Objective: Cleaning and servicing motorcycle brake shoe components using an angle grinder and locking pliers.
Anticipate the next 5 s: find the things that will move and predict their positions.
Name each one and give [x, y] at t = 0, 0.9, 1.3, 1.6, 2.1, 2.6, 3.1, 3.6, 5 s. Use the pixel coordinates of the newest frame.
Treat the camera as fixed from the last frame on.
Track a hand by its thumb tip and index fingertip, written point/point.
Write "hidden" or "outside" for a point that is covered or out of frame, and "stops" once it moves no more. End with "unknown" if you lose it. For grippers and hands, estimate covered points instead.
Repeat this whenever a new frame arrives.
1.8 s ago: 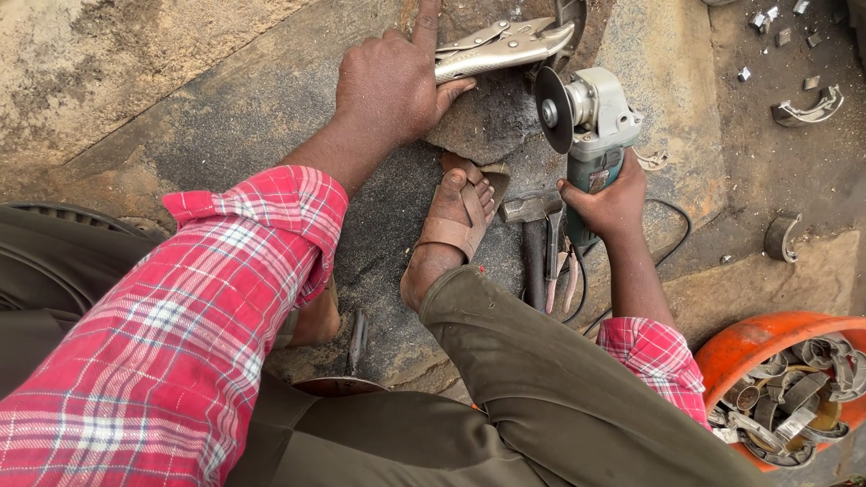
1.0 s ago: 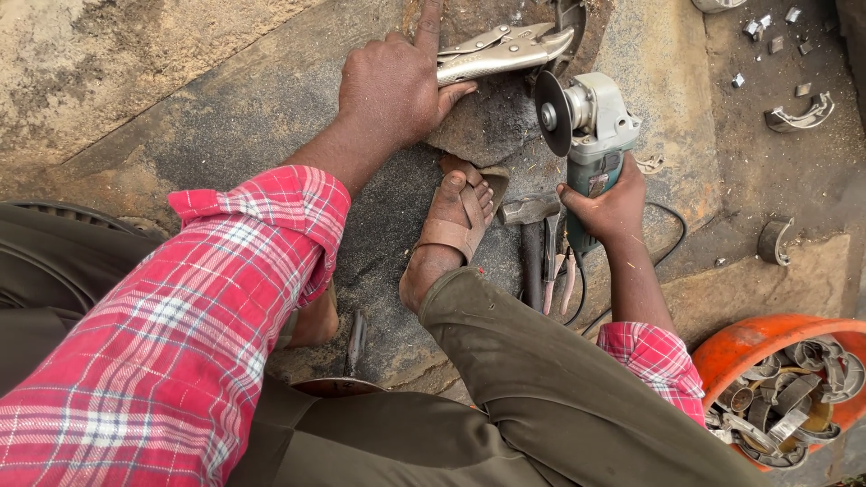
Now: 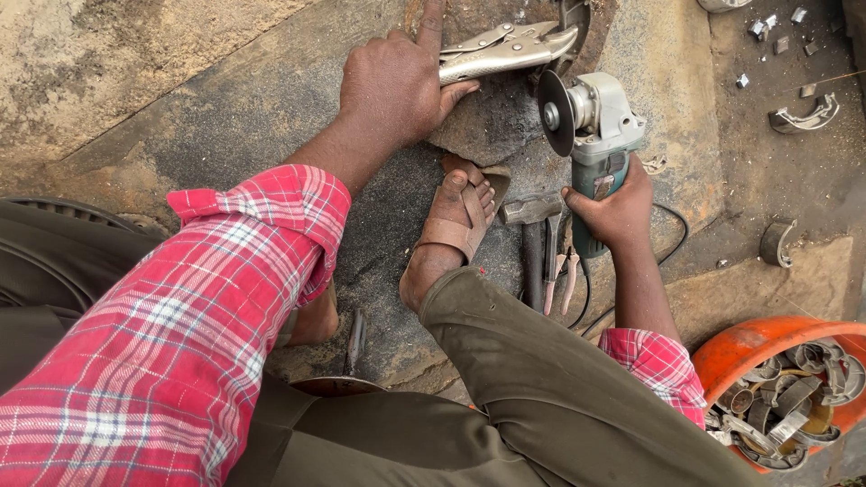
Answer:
left hand: [472, 91]/outside [472, 90]/outside [471, 90]/outside [473, 91]/outside [471, 91]/outside [472, 90]/outside [472, 89]/outside [472, 90]/outside [475, 82]/[423, 30]

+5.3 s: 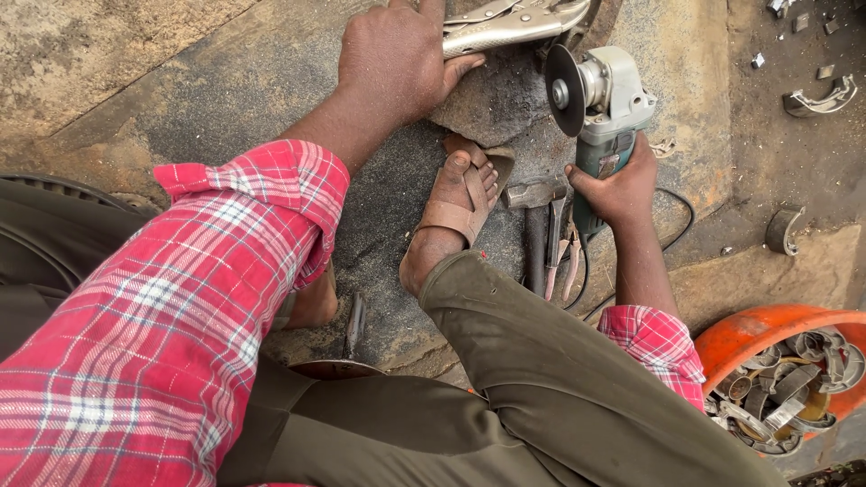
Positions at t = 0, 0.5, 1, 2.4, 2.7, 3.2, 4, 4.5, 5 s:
teal and silver angle grinder: [606, 134] [609, 134] [607, 136] [601, 138] [640, 167] [683, 189] [684, 169] [696, 175] [803, 198]
silver locking pliers: [511, 22] [511, 23] [510, 26] [502, 24] [500, 24] [519, 21] [492, 85] [377, 110] [386, 141]
curved metal brake shoe: [589, 15] [590, 4] outside outside outside outside [587, 6] [587, 6] [615, 3]
left hand: [481, 64]/[428, 6] [480, 65]/outside [478, 67]/outside [476, 65]/outside [479, 67]/outside [482, 67]/outside [456, 152]/[402, 140] [357, 182]/[301, 197] [363, 201]/[304, 196]
right hand: [570, 169]/[605, 136] [571, 171]/[605, 135] [570, 172]/[604, 139] [565, 173]/[599, 142] [620, 182]/[611, 168] [641, 198]/[611, 193] [599, 177]/[610, 156] [621, 193]/[649, 188] [617, 38]/[634, 41]

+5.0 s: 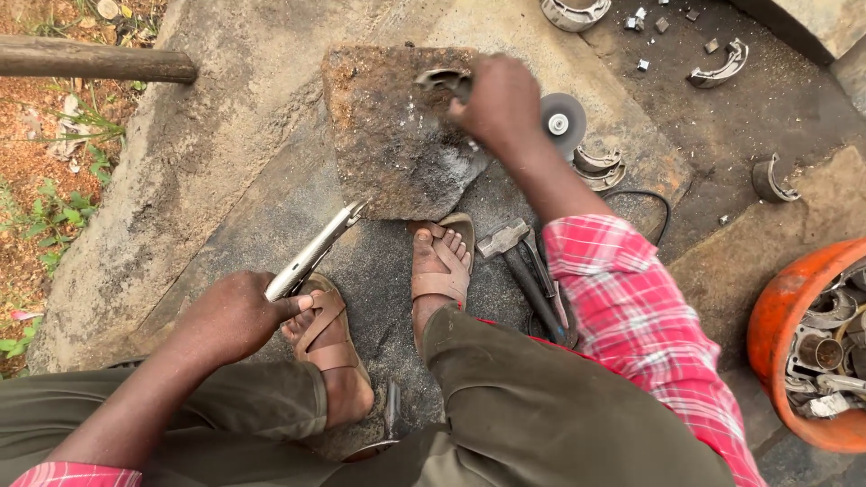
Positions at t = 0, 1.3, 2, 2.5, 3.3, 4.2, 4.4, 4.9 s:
silver locking pliers: [314, 253] [328, 261] [347, 207] [462, 229] [479, 187] [396, 227] stops
curved metal brake shoe: [448, 81] hidden [677, 35] stops
curved metal brake shoe: [595, 162] [650, 151] [322, 253] [394, 261] [320, 169] [342, 176] stops
left hand: [308, 302]/[271, 316] [311, 306]/[301, 279] [348, 295]/[344, 285] [394, 286]/[409, 305] [325, 196]/[328, 155] [337, 181]/[358, 173] [340, 180]/[359, 172] [348, 187]/[363, 171]
right hand: [466, 99]/[480, 95] [625, 178]/[648, 159] [362, 280]/[352, 254] [464, 303]/[394, 244] [470, 257]/[433, 175] [401, 282]/[395, 265] [400, 282]/[394, 266] [395, 278]/[396, 267]

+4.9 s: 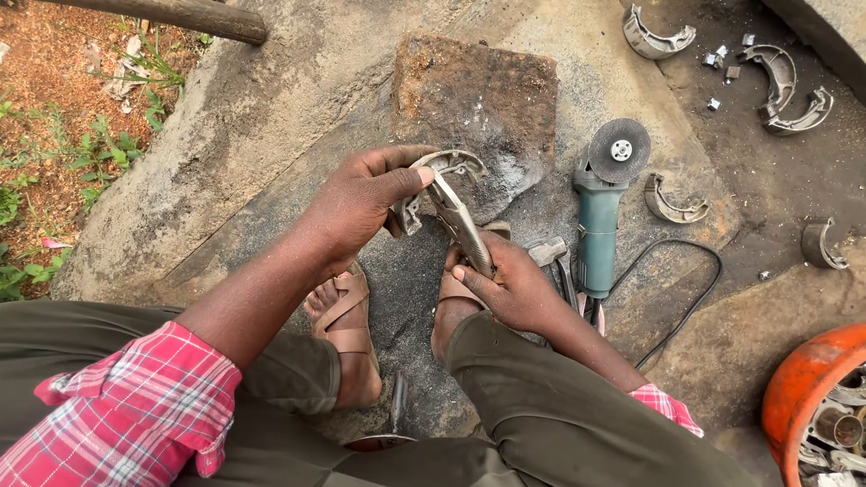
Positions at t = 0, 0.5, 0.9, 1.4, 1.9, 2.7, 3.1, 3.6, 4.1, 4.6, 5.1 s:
silver locking pliers: [461, 223] [448, 219] [438, 191] [443, 194] [441, 209] [438, 202] [447, 223] [464, 243] [449, 231] [446, 232] [459, 232]
curved metal brake shoe: [429, 165] [393, 148] [369, 122] [370, 127] [372, 131] [367, 124] [398, 142] [413, 159] [421, 166] stops
left hand: [429, 174]/[440, 161] [383, 135]/[396, 166] [351, 101]/[373, 131] [354, 108]/[380, 140] [356, 111]/[382, 139] [356, 109]/[379, 140] [386, 131]/[407, 157] [399, 144]/[423, 160] [416, 157]/[436, 171] [418, 154]/[428, 188] [410, 147]/[430, 172]
right hand: [452, 273]/[452, 261] [508, 255]/[477, 234] [528, 263]/[525, 246] [536, 251]/[548, 251] [511, 290]/[535, 268] [507, 282]/[517, 259] [472, 283]/[489, 241] [483, 325]/[438, 256] [453, 304]/[421, 251] [444, 287]/[432, 254] [438, 287]/[432, 262]

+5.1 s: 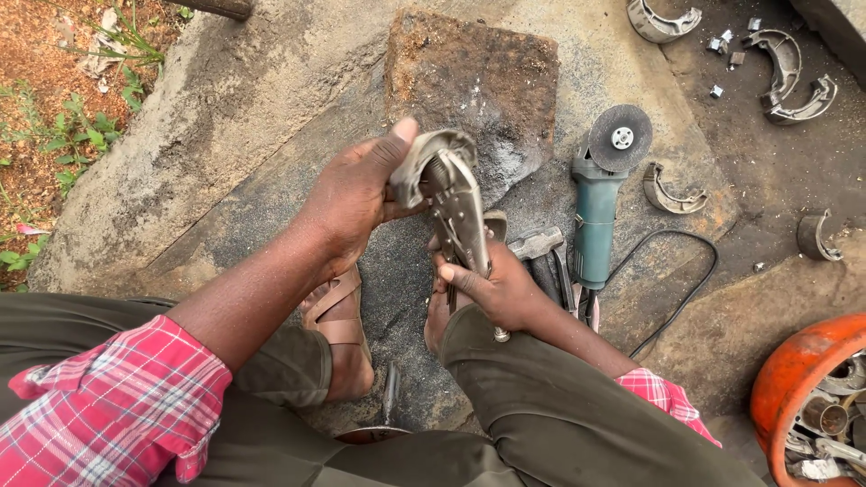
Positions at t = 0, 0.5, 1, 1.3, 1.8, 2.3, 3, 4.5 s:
silver locking pliers: [460, 221] [539, 169] [548, 168] [577, 165] [589, 168] [596, 161] [564, 178] [507, 166]
curved metal brake shoe: [425, 152] [554, 59] [569, 54] [620, 51] [666, 61] [683, 57] [622, 80] [469, 76]
left hand: [410, 132]/[431, 158] [524, 315]/[467, 228] [511, 308]/[482, 253] [504, 286]/[509, 291] [467, 270]/[490, 277] [459, 242]/[473, 307] [460, 275]/[483, 309] [420, 149]/[431, 143]
right hand: [437, 277]/[431, 251] [500, 209]/[494, 178] [495, 211]/[493, 183] [514, 198]/[517, 174] [529, 193]/[535, 166] [543, 183]/[543, 160] [510, 207]/[515, 185] [516, 263]/[514, 265]

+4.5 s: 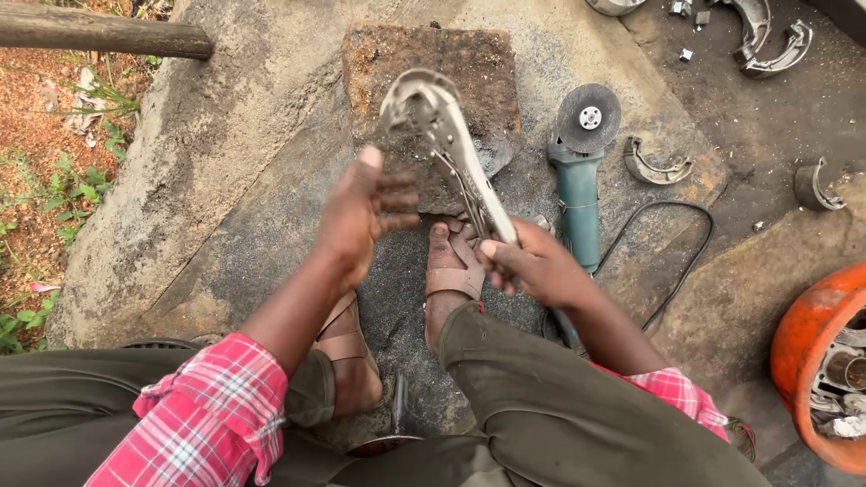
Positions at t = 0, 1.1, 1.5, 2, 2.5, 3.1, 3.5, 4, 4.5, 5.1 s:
teal and silver angle grinder: [576, 173] [567, 165] [575, 162] [629, 162] [622, 176] [623, 193] [589, 198] [536, 187] [534, 181] [531, 179]
silver locking pliers: [464, 165] [390, 128] [394, 133] [394, 133] [394, 133] [394, 133] [402, 141] [404, 140] [417, 135] [420, 132]
curved metal brake shoe: [413, 84] [457, 82] [469, 85] [469, 85] [469, 85] [469, 85] [469, 100] [460, 90] [469, 82] [472, 80]
left hand: [369, 161]/[384, 153] [374, 162]/[343, 104] [470, 227]/[460, 169] [591, 265]/[611, 225] [608, 275]/[593, 236] [551, 310]/[524, 271] [344, 187]/[335, 120] [385, 178]/[328, 121] [392, 175]/[341, 121] [391, 176]/[343, 120]
right hand: [483, 257]/[484, 260] [553, 207]/[594, 180] [555, 202]/[565, 191] [710, 185]/[657, 159] [670, 179]/[607, 170] [585, 238]/[573, 218] [561, 234]/[585, 217] [521, 231]/[543, 197] [522, 223]/[542, 201] [519, 220]/[539, 197]

